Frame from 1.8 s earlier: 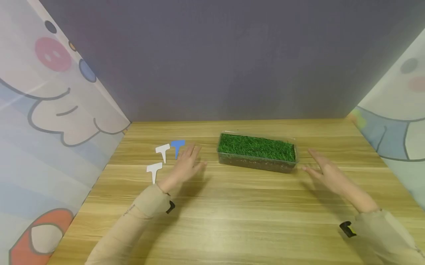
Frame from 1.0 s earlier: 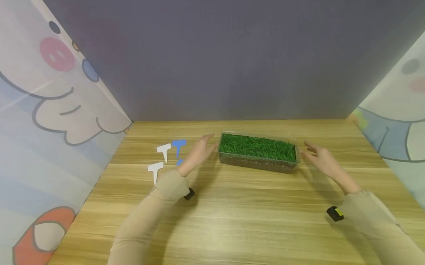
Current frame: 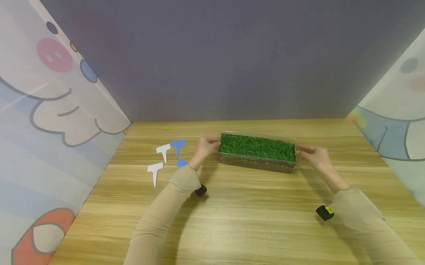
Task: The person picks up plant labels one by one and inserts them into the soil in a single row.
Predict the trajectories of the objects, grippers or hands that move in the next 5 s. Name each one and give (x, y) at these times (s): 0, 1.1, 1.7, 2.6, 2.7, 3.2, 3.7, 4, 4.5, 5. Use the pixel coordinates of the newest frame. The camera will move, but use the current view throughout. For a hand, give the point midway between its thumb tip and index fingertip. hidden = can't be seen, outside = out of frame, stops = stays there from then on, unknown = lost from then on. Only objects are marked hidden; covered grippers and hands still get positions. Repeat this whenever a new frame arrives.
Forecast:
left hand: (219, 141) (218, 142) (218, 143) (217, 144) (217, 144) (217, 144) (216, 144) (215, 143) (208, 144) (204, 146)

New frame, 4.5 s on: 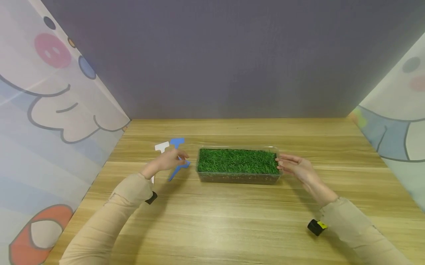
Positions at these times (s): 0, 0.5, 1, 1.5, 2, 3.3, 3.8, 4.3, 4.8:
blue T-shaped plant label: (180, 167) (180, 167) (181, 166) (181, 166) (181, 166) (178, 165) (177, 161) (174, 153) (178, 141)
left hand: (186, 162) (182, 163) (181, 164) (180, 166) (180, 166) (177, 167) (177, 158) (172, 147) (175, 136)

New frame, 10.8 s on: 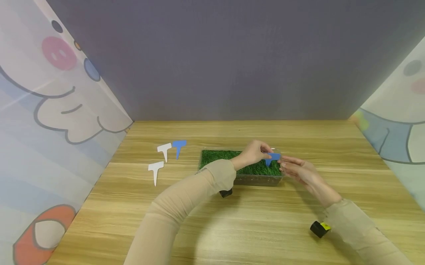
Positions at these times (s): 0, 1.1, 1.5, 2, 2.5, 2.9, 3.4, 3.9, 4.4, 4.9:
left hand: (275, 158) (252, 153) (236, 151) (221, 150) (201, 154) (184, 156) (165, 159) (157, 163) (155, 166) (154, 170)

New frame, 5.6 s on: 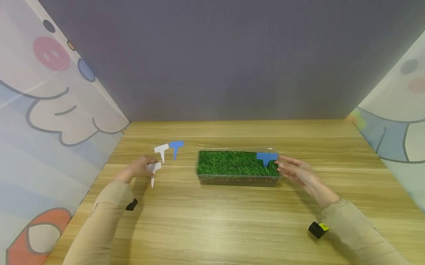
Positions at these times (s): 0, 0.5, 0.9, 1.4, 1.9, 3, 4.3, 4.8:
white T-shaped plant label: (153, 170) (153, 169) (152, 169) (153, 170) (153, 166) (166, 150) (208, 140) (221, 141)
left hand: (152, 171) (150, 172) (149, 174) (150, 168) (151, 164) (166, 146) (209, 135) (223, 136)

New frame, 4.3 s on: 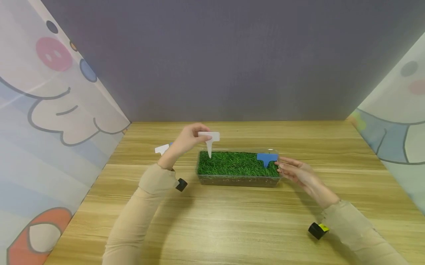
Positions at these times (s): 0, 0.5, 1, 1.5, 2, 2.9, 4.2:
white T-shaped plant label: (209, 140) (221, 141) (231, 144) (238, 149) (243, 151) (245, 156) (245, 159)
left hand: (210, 135) (223, 137) (233, 141) (241, 146) (246, 149) (249, 155) (249, 158)

